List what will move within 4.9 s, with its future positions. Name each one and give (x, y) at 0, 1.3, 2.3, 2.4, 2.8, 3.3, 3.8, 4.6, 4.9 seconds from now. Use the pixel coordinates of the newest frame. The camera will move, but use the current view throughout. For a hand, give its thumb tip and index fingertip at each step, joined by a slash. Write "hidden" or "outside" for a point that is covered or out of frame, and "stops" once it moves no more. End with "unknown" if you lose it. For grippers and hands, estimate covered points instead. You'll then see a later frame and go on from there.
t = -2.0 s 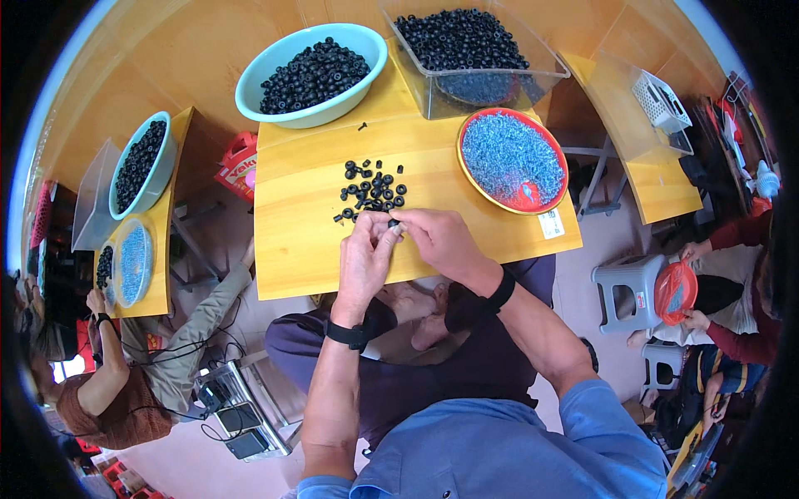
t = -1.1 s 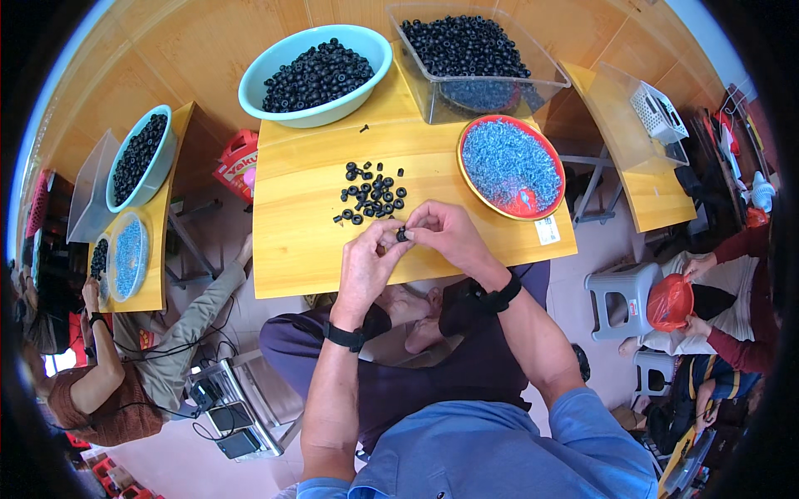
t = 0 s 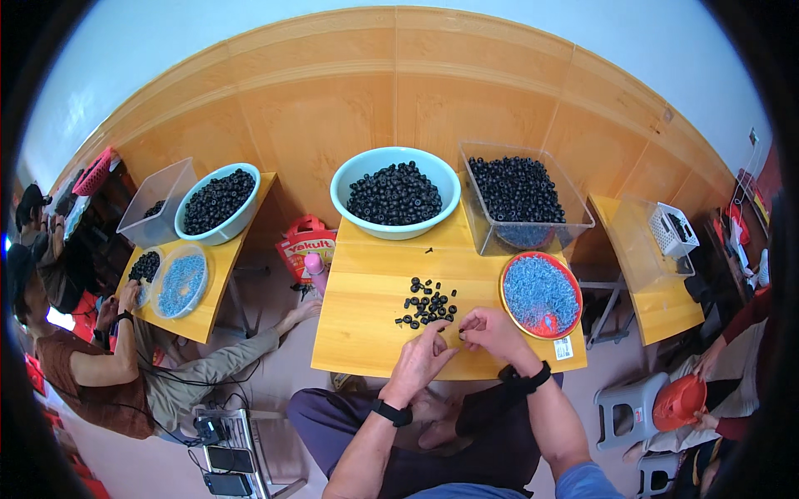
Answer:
black plastic wheel: (463, 334) (448, 333) (441, 338) stops
right hand: (462, 333)/(462, 330) (448, 336)/(455, 329) (547, 313)/(541, 310) (548, 314)/(542, 312) (552, 317)/(549, 314) (548, 316)/(545, 313) (549, 315)/(548, 313) (551, 315)/(550, 313) (554, 308)/(554, 307)

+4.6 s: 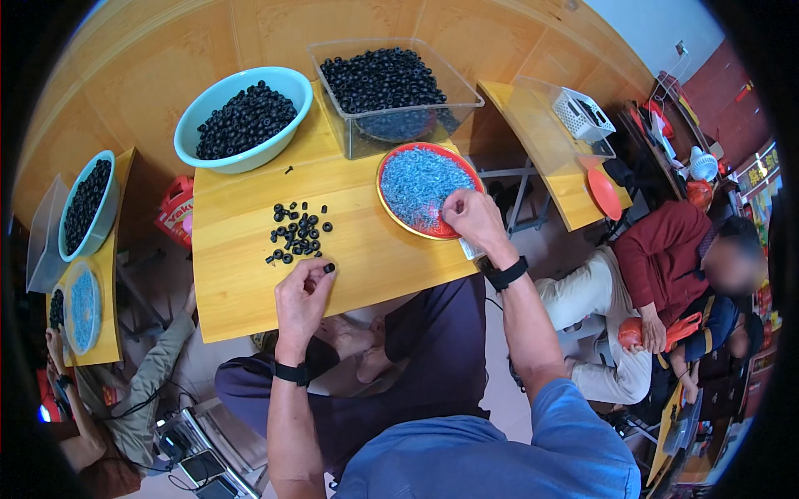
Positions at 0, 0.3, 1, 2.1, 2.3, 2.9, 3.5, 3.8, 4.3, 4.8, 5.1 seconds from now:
small black plastic cap: (323, 208) (323, 208) (323, 208) (323, 208) (323, 208) (323, 208) (323, 208) (323, 208) (323, 208) (334, 213) (333, 228)
small blue pin: hidden (447, 207) (445, 212) (335, 261) (331, 262) (340, 262) (334, 265) hidden hidden hidden hidden
right hand: (451, 212)/(450, 211) (453, 204)/(453, 203) (458, 211)/(454, 209) (343, 263)/(340, 252) (338, 264)/(335, 256) (342, 254)/(343, 252) (342, 262)/(340, 259) (337, 263)/(337, 260) (338, 205)/(334, 203) (345, 210)/(344, 213) (347, 239)/(338, 235)

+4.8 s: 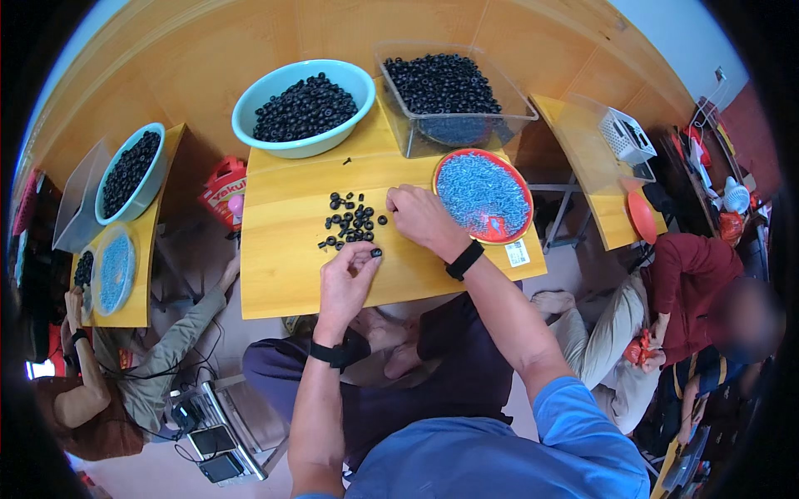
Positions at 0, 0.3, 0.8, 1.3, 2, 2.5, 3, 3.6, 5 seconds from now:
small black plastic cap: (391, 207) (389, 222) (385, 249) (387, 251) hidden hidden hidden hidden hidden
right hand: (400, 205)/(399, 209) (401, 234)/(393, 229) (391, 251)/(387, 244) (394, 252)/(391, 244) (393, 258)/(388, 250) (396, 255)/(389, 250) (393, 259)/(379, 251) (391, 248)/(392, 240) (386, 262)/(393, 263)

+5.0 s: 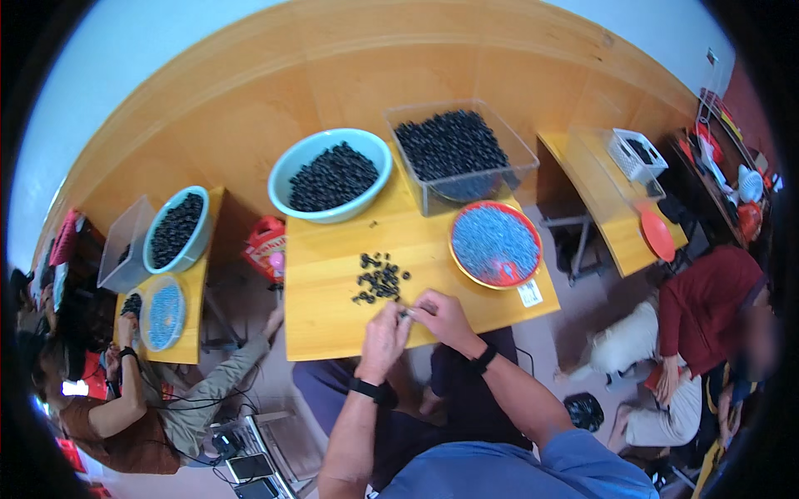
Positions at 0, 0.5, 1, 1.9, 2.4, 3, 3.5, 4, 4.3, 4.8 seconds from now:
black plastic wheel: (403, 313) (388, 296) hidden hidden hidden hidden hidden hidden hidden hidden
black plastic wheel: (371, 299) hidden hidden (365, 301) (381, 306) (387, 306) stops
left hand: (409, 315)/(401, 312) (393, 301)/(386, 294) (319, 206)/(313, 184) (365, 308)/(361, 298) (380, 311)/(373, 305) (388, 312)/(382, 307) stops
right hand: (412, 310)/(418, 311) (411, 312)/(416, 314) (406, 317)/(413, 319) (404, 312)/(410, 313) (414, 319)/(417, 317) (510, 264)/(502, 263) (514, 268)/(511, 266) (512, 261)/(510, 260) (514, 264)/(510, 260) (511, 271)/(510, 269)

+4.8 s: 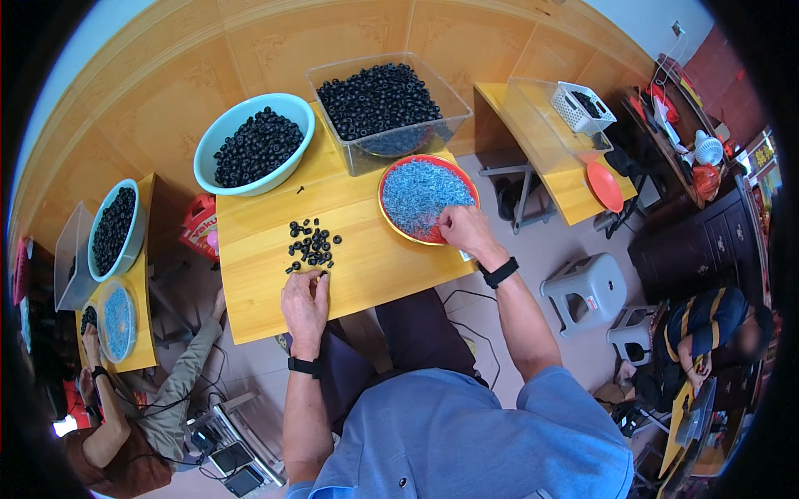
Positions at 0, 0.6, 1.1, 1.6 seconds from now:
small blue pin: hidden (354, 267) (334, 273) (335, 273)
right hand: (448, 225)/(446, 223) (364, 267)/(354, 265) (344, 273)/(338, 269) (342, 272)/(338, 269)

